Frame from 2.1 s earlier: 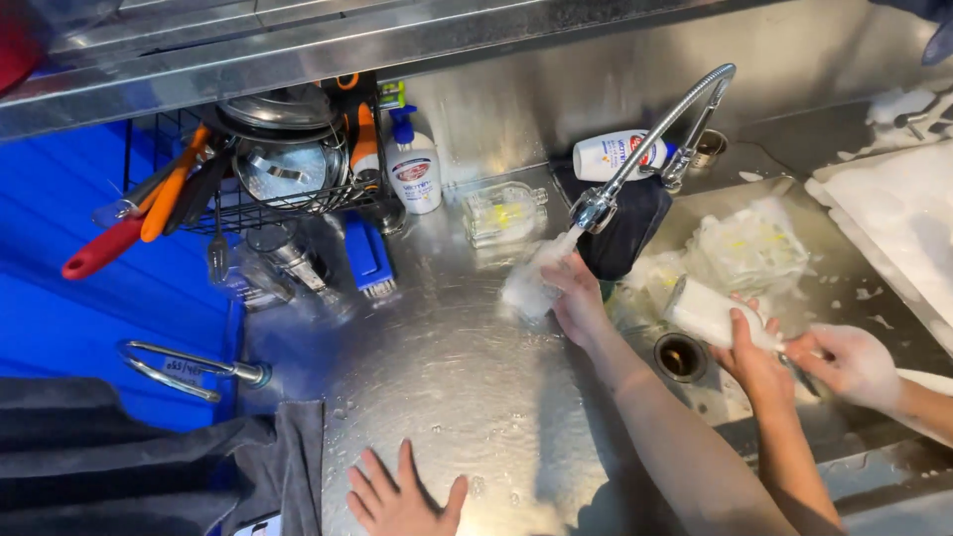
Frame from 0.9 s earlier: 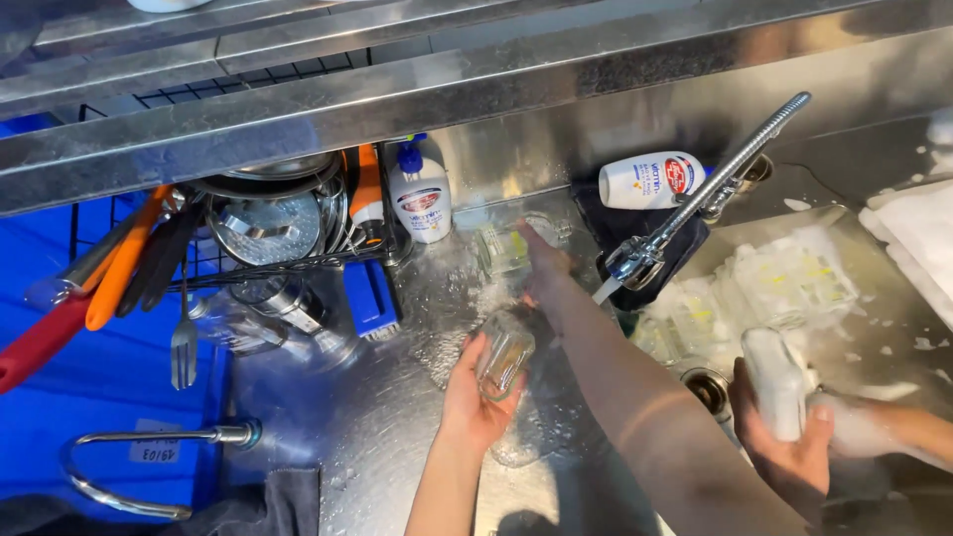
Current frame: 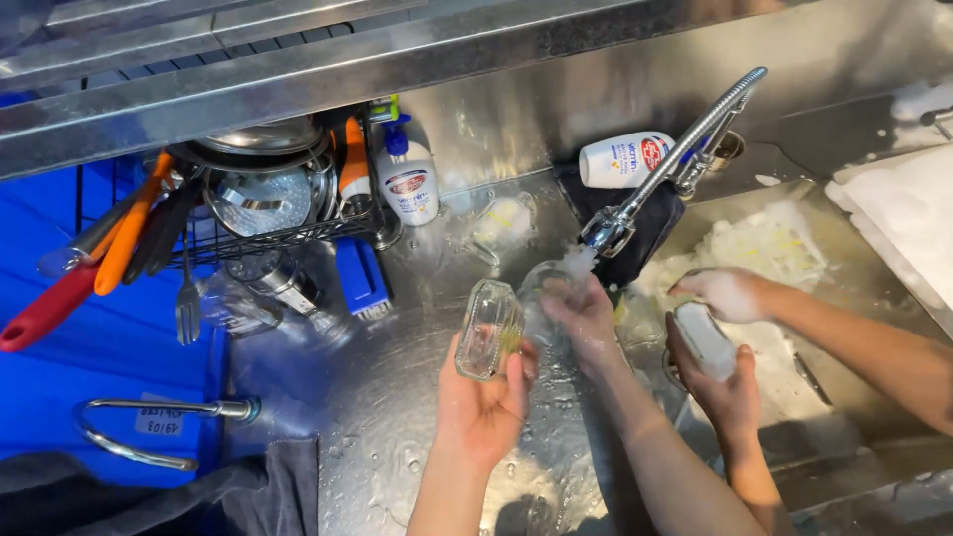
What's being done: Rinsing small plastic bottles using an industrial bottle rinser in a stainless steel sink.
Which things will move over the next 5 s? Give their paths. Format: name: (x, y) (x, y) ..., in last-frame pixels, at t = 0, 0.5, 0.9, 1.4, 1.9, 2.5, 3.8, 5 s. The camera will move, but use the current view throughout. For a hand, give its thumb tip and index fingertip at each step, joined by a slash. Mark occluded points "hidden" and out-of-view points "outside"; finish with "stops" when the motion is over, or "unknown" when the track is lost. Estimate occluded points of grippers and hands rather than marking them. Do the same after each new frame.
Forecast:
clear flat bottle with yellow label: (488, 331) (447, 394) (289, 337) (269, 330) stops
clear flat bottle with yellow label: (554, 292) (553, 296) (568, 292) (560, 260) (554, 271) (546, 296) (549, 284) (483, 294)
clear flat bottle with yellow label: (503, 223) (503, 223) (503, 223) (503, 223) (503, 223) (503, 223) (503, 223) (539, 267)
left hand: (481, 324)/(501, 329) (439, 360)/(475, 371) (313, 349)/(257, 327) (380, 389)/(348, 377) (614, 407)/(622, 380) (542, 399)/(490, 337) (587, 436)/(550, 368) (466, 291)/(508, 294)
right hand: (543, 301)/(557, 273) (565, 285)/(579, 269) (580, 270)/(555, 278) (565, 257)/(527, 271) (568, 258)/(541, 265) (542, 302)/(554, 279) (577, 264)/(566, 257) (512, 311)/(538, 231)

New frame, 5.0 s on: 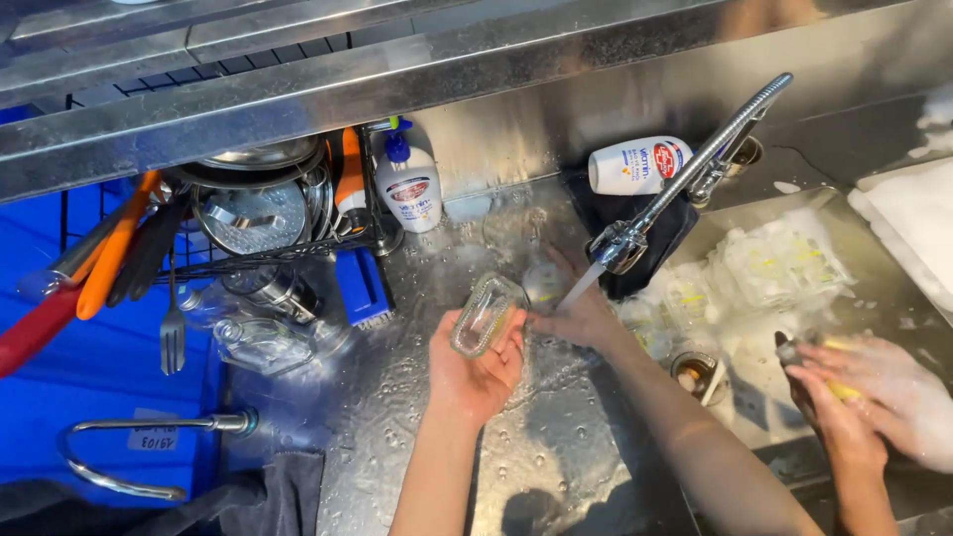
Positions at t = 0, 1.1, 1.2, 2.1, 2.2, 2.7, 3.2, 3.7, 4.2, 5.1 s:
clear flat bottle with yellow label: (485, 314) (430, 381) (420, 367) stops
clear flat bottle with yellow label: (545, 280) (557, 310) (567, 308) (535, 305) (542, 301) (508, 287) (516, 268) (557, 315) (553, 312) (486, 284)
left hand: (469, 307)/(512, 310) (521, 387)/(510, 363) (524, 396)/(506, 368) (522, 409)/(505, 381) (524, 409)/(507, 380) (531, 301)/(490, 298) (540, 279)/(514, 258) (539, 348)/(574, 310) (506, 390)/(494, 357) (516, 344)/(497, 312)
right hand: (517, 325)/(545, 241) (569, 311)/(588, 281) (578, 298)/(598, 273) (542, 276)/(537, 277) (555, 271)/(516, 280) (540, 292)/(541, 287) (564, 329)/(574, 298) (593, 285)/(553, 305) (558, 317)/(566, 297) (498, 283)/(522, 258)

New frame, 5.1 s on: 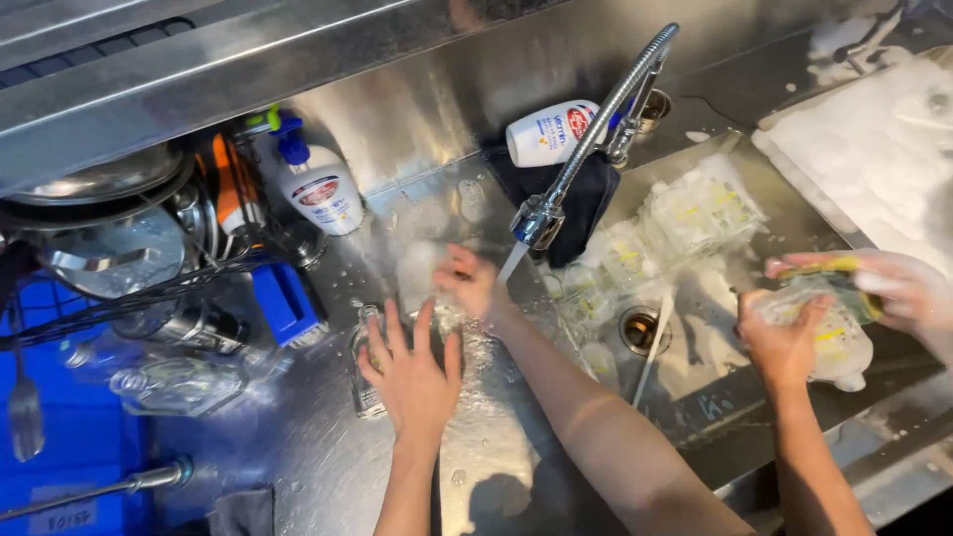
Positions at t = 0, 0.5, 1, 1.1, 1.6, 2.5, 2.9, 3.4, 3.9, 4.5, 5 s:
clear flat bottle with yellow label: (375, 365) (375, 365) (375, 365) (375, 365) (375, 365) (375, 365) (375, 365) (375, 365) (383, 372) (401, 303) (382, 305)
clear flat bottle with yellow label: (424, 275) (399, 276) (399, 276) (399, 276) (399, 276) (399, 276) (399, 276) (497, 322) (510, 287) (499, 291) (494, 297)
clear flat bottle with yellow label: hidden hidden hidden hidden hidden (440, 245) (383, 228) stops
clear flat bottle with yellow label: hidden hidden (593, 318) (582, 305) (569, 283) (460, 263) (463, 237) (454, 230) stops
left hand: (453, 337)/(428, 307) (450, 317)/(427, 297) (451, 314)/(429, 297) (450, 315)/(427, 298) (447, 314)/(430, 295) (444, 359)/(427, 337) (458, 332)/(411, 301) (529, 371)/(484, 309) (422, 391)/(386, 366) (441, 339)/(414, 312) (440, 347)/(421, 319)
right hand: (428, 275)/(450, 245) (706, 314)/(682, 326) (596, 316)/(594, 307) (585, 294)/(589, 295) (582, 263)/(594, 276) (445, 238)/(475, 237) (472, 236)/(503, 210) (487, 290)/(485, 295) (507, 267)/(483, 284) (485, 296)/(509, 266) (492, 294)/(505, 270)

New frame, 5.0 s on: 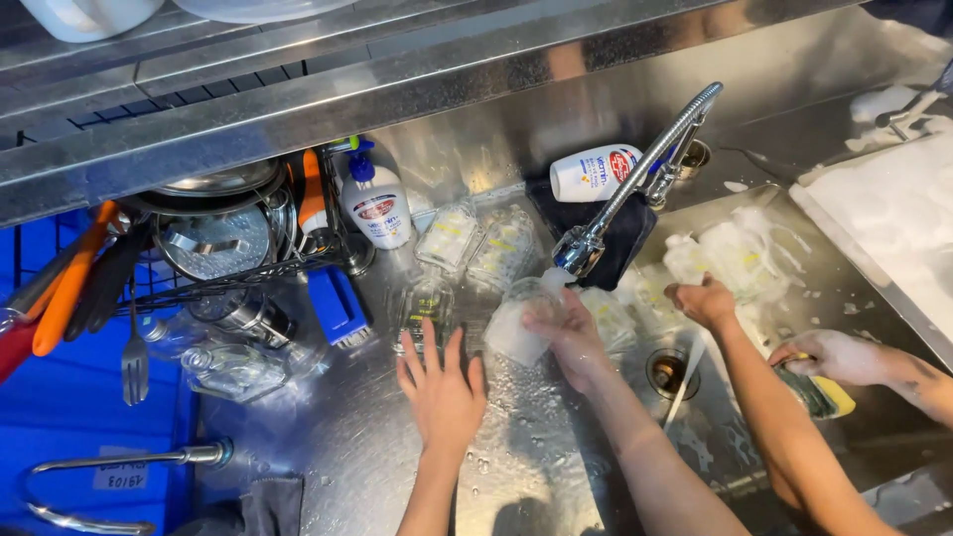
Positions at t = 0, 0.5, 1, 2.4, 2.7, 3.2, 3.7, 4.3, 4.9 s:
clear flat bottle with yellow label: (524, 322) (511, 327) (492, 308) (518, 316) (523, 318) (533, 321) (529, 287) (521, 281) (528, 318)
left hand: (474, 358)/(458, 331) (553, 427)/(507, 367) (509, 313)/(463, 307) (500, 351)/(482, 317) (487, 365)/(477, 336) (481, 376)/(470, 351) (483, 374)/(471, 352) (484, 371)/(481, 355) (485, 372)/(482, 355)
right hand: (528, 313)/(541, 293) (517, 304)/(511, 304) (522, 311)/(539, 304) (517, 317)/(533, 292) (531, 316)/(538, 286) (536, 316)/(537, 293) (530, 283)/(499, 294) (528, 278)/(494, 295) (520, 322)/(528, 293)

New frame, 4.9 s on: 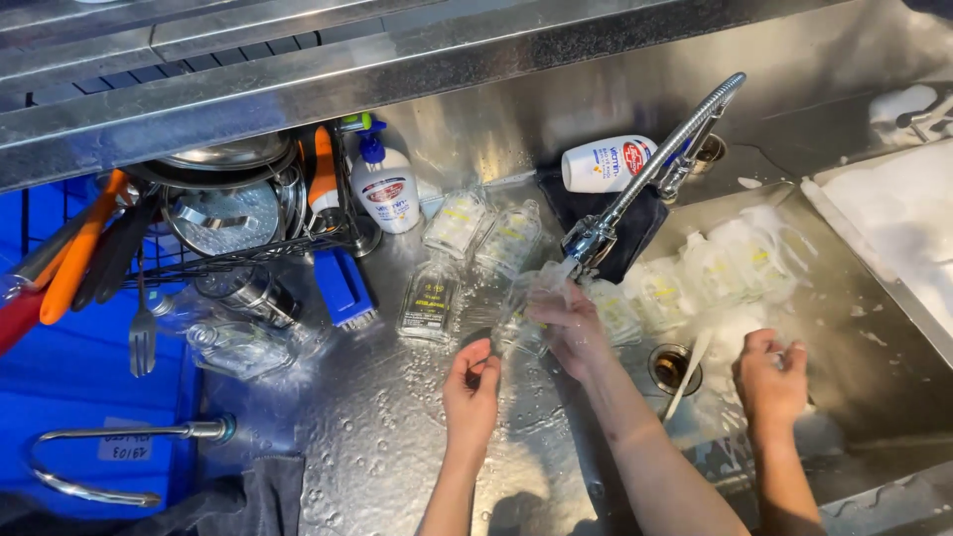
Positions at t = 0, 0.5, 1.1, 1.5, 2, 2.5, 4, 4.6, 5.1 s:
clear flat bottle with yellow label: (430, 299) (430, 299) (430, 299) (430, 299) (435, 291) (538, 326) (545, 325) (510, 281) (491, 310)
clear flat bottle with yellow label: (533, 308) (529, 306) (537, 309) (536, 310) (555, 289) (623, 323) (648, 340) (608, 338) (540, 321)
left hand: (490, 360)/(487, 343) (495, 356)/(490, 340) (488, 359)/(483, 341) (489, 359)/(485, 343) (458, 310)/(419, 287) (574, 363)/(516, 308) (537, 301)/(541, 313) (481, 267)/(518, 302) (474, 280)/(485, 262)
right hand: (528, 311)/(537, 283) (538, 306)/(541, 279) (550, 310)/(571, 291) (546, 310)/(554, 296) (564, 272)/(544, 278) (656, 322)/(599, 310) (717, 331)/(638, 321) (668, 326)/(637, 335) (513, 325)/(535, 310)

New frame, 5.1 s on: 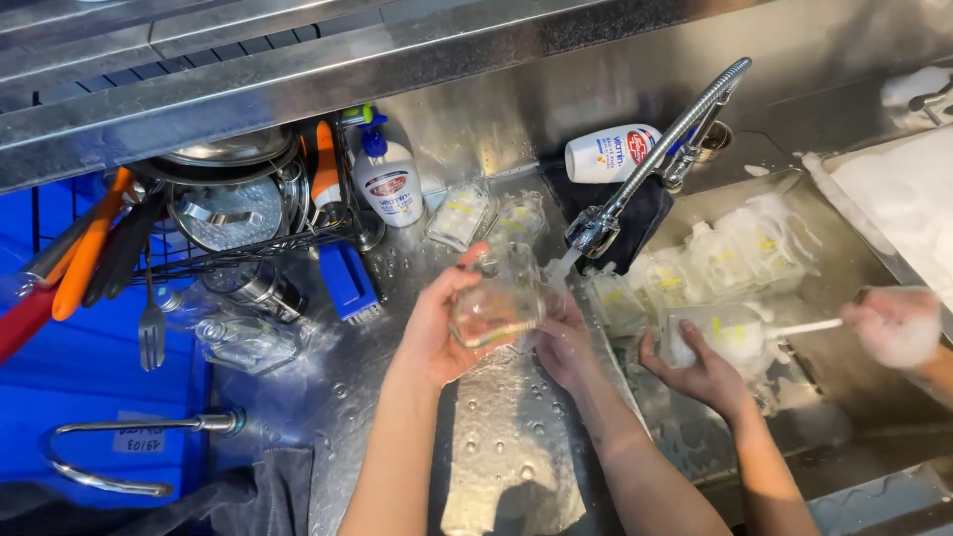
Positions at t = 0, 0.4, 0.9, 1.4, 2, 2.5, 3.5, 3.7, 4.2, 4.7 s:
clear flat bottle with yellow label: (496, 298) (545, 291) (552, 292) (542, 316) (548, 296) (553, 287) (447, 306) (443, 310) (429, 378) (345, 418)
clear flat bottle with yellow label: (545, 310) (543, 338) (543, 343) (530, 343) (535, 318) (542, 305) (488, 320) (489, 306) (476, 370) (388, 437)
clear flat bottle with yellow label: (518, 222) (518, 222) (518, 222) (518, 222) (518, 222) (518, 222) (524, 241) (541, 256) (539, 298) (550, 303)
left hand: (479, 268)/(490, 251) (550, 316)/(522, 286) (526, 295)/(521, 275) (476, 358)/(480, 335) (471, 373)/(481, 353) (471, 353)/(481, 338) (428, 288)/(475, 301) (421, 286)/(471, 291) (432, 357)/(486, 347) (359, 419)/(310, 378)
right hand: (518, 314)/(540, 298) (566, 292)/(576, 264) (534, 314)/(583, 263) (531, 324)/(576, 270) (546, 301)/(581, 267) (585, 265)/(549, 266) (493, 247)/(512, 219) (501, 284)/(539, 215) (539, 292)/(570, 268) (569, 274)/(575, 272)

